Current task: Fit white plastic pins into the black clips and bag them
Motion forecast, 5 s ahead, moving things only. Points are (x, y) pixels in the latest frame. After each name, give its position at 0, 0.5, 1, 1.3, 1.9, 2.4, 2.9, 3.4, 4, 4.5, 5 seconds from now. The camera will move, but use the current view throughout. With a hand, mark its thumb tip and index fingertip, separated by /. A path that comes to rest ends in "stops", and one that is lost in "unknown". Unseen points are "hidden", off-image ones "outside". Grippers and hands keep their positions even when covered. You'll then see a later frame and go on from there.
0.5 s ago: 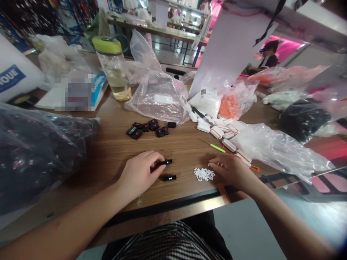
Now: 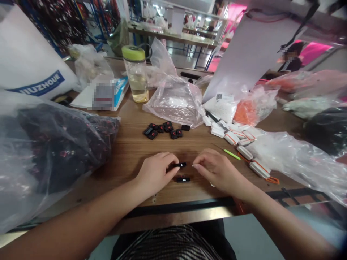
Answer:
black plastic clip: (179, 133) (179, 133) (179, 133) (179, 133) (177, 153) (171, 157) (175, 159) stops
left hand: (177, 168)/(177, 166) (177, 169)/(176, 168) (177, 170)/(177, 168) (176, 172)/(178, 169) (171, 159)/(175, 155) (172, 160)/(176, 157) (173, 161)/(176, 157) (173, 162)/(175, 158) (173, 162)/(175, 158) (173, 162)/(175, 158) (173, 163)/(174, 161)
right hand: (198, 165)/(198, 169) (182, 164)/(183, 167) (186, 162)/(184, 166) (185, 136)/(177, 130) (178, 157)/(177, 155) (179, 155)/(177, 159) (217, 178)/(217, 177) (225, 168)/(222, 171) (230, 164)/(227, 166) (228, 166)/(227, 170) (180, 159)/(181, 162)

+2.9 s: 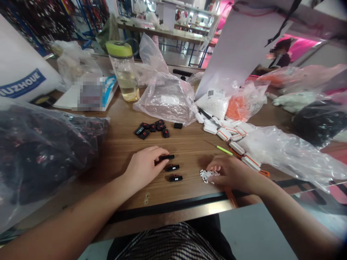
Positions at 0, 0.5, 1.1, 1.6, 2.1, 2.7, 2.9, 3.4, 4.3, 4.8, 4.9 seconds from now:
right hand: (210, 175)/(209, 174) (217, 164)/(214, 167) (222, 160)/(220, 161) (220, 162)/(220, 165) (172, 157)/(173, 160) (173, 159)/(171, 162) (180, 157)/(175, 159) (219, 158)/(219, 161) (222, 158)/(219, 158) (207, 156)/(207, 159) (191, 157)/(191, 160)

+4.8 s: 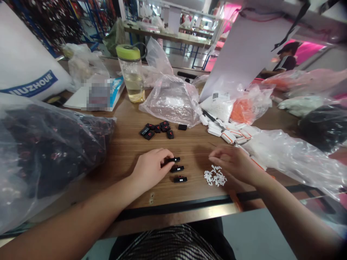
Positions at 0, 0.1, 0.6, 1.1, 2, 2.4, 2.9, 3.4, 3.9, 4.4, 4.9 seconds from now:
black plastic clip: (183, 127) (183, 127) (183, 127) (183, 127) (172, 149) (171, 153) (169, 153) (169, 153) stops
left hand: (171, 163)/(171, 161) (171, 164)/(171, 161) (170, 164)/(171, 163) (170, 165)/(172, 161) (168, 155)/(170, 146) (168, 156)/(170, 152) (167, 156)/(167, 154) stops
right hand: (211, 159)/(211, 161) (196, 159)/(196, 162) (176, 160)/(176, 162) (179, 162)/(175, 166) (175, 151)/(172, 149) (203, 147)/(200, 146) (217, 160)/(214, 162) (217, 159)/(219, 165) (217, 161)/(216, 164) (203, 154)/(203, 157) (175, 153)/(176, 156)

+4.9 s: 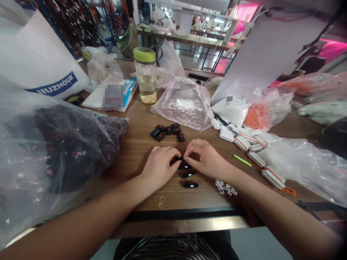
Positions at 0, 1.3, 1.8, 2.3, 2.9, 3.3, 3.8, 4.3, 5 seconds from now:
black plastic clip: (181, 137) (181, 137) (181, 137) (181, 137) (181, 137) (181, 137) (181, 137) (181, 137) (183, 146)
left hand: (179, 161)/(179, 160) (179, 161)/(179, 159) (179, 161)/(178, 159) (179, 161)/(179, 160) (179, 161)/(179, 159) (178, 161)/(179, 160) (179, 162)/(179, 160) (179, 162)/(180, 160) (170, 162)/(178, 157)
right hand: (186, 157)/(187, 160) (228, 173)/(227, 177) unknown

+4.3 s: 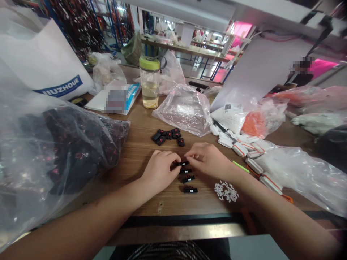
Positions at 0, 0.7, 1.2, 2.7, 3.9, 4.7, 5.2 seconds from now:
black plastic clip: (181, 142) (183, 150) (177, 157) stops
left hand: (178, 166)/(180, 165) (170, 166)/(178, 161) (175, 159)/(178, 157) (176, 161)/(180, 158) stops
right hand: (189, 157)/(185, 158) (183, 154)/(182, 150) (188, 153)/(188, 156) (184, 157)/(184, 159) (231, 169)/(230, 174) (215, 165)/(215, 169) (185, 159)/(184, 161)

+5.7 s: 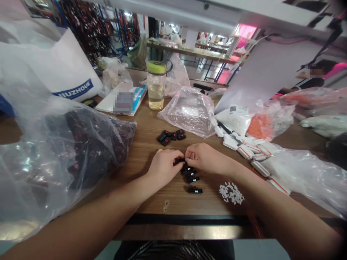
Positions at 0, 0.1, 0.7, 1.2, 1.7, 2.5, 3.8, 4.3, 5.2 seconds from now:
green-handled pick tool: hidden hidden hidden (239, 162) (220, 143) (209, 148) (208, 150) (207, 152) (220, 150)
left hand: (181, 163)/(184, 161) (181, 163)/(184, 160) (181, 163)/(182, 161) (181, 163)/(183, 161) (182, 164)/(183, 162) (183, 164)/(184, 162) (184, 163)/(184, 161) (183, 163)/(184, 162) (186, 169)/(189, 166)
right hand: (190, 160)/(187, 162) (190, 158)/(188, 163) (223, 156)/(216, 155) (240, 166)/(239, 169) (211, 142)/(209, 144) (207, 143)/(202, 151) (206, 145)/(201, 152) (203, 148)/(199, 155) (213, 144)/(208, 152)

